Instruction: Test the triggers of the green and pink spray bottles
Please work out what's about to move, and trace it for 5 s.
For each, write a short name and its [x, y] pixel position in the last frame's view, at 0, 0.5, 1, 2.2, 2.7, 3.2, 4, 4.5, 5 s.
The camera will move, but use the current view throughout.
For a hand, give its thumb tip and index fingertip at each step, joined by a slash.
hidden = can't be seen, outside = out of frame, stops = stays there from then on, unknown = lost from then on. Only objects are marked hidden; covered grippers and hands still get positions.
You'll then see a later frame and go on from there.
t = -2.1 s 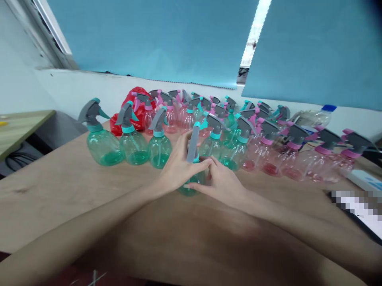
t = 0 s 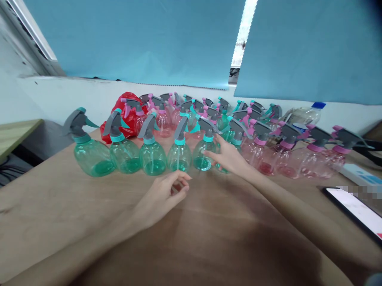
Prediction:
green spray bottle with grey and teal trigger: [207, 145] [210, 153] [229, 177] hidden hidden [233, 179] stops
left hand: [187, 187]/[191, 184] [200, 175]/[199, 171] [243, 165]/[239, 149] unknown
right hand: [204, 151]/[210, 136] [205, 160]/[212, 150] [217, 192]/[229, 173] [252, 206]/[243, 182] [254, 205]/[244, 183] [255, 204]/[245, 182] unknown

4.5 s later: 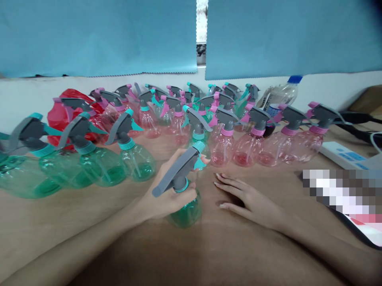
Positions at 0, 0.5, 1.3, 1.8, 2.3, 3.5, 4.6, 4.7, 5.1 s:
left hand: [192, 187]/[204, 162] [196, 185]/[207, 153] [198, 186]/[206, 151] [194, 187]/[203, 170] [196, 185]/[209, 157] [198, 186]/[208, 149] unknown

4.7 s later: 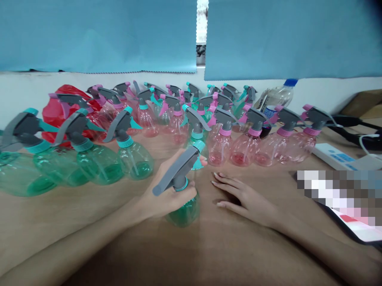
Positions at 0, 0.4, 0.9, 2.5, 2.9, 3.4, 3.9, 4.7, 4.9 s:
green spray bottle with grey and teal trigger: hidden [182, 189] [182, 189] [183, 188] [185, 186] [184, 189] [159, 173] [164, 149] [162, 146]

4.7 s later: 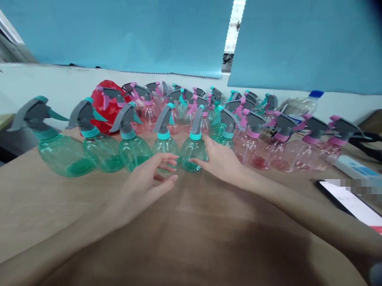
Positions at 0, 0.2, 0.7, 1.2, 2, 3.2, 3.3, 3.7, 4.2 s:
green spray bottle with grey and teal trigger: [226, 140] [226, 140] [225, 140] [229, 148] [246, 174] [236, 171] [235, 171] [237, 169] [233, 170]
left hand: [177, 175]/[177, 162] [184, 175]/[185, 162] [203, 178]/[206, 172] [228, 172]/[228, 162] [265, 163]/[260, 146] unknown
right hand: [191, 159]/[200, 137] [205, 159]/[210, 140] [221, 149]/[230, 136] [223, 156]/[226, 148] [239, 211]/[245, 174] [251, 205]/[242, 182] stops

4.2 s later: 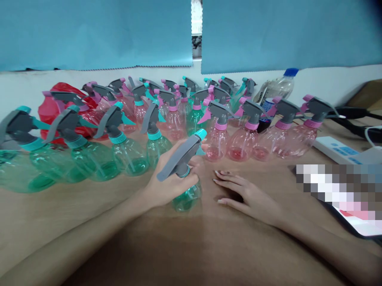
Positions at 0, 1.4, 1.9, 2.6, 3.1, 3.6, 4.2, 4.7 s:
left hand: [194, 171]/[199, 146] [193, 170]/[199, 156] [196, 166]/[198, 159] [195, 171]/[199, 145] [194, 171]/[199, 146] [194, 170]/[199, 149] [200, 164]/[203, 158] [203, 166]/[209, 149]

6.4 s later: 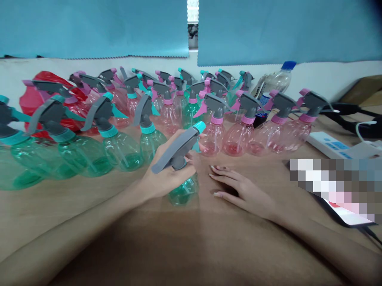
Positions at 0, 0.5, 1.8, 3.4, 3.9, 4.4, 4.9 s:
green spray bottle with grey and teal trigger: [180, 168] [179, 169] [180, 171] hidden [184, 171] [194, 159] [186, 135]
left hand: [190, 164]/[200, 144] [191, 162]/[196, 152] [192, 166]/[208, 140] unknown

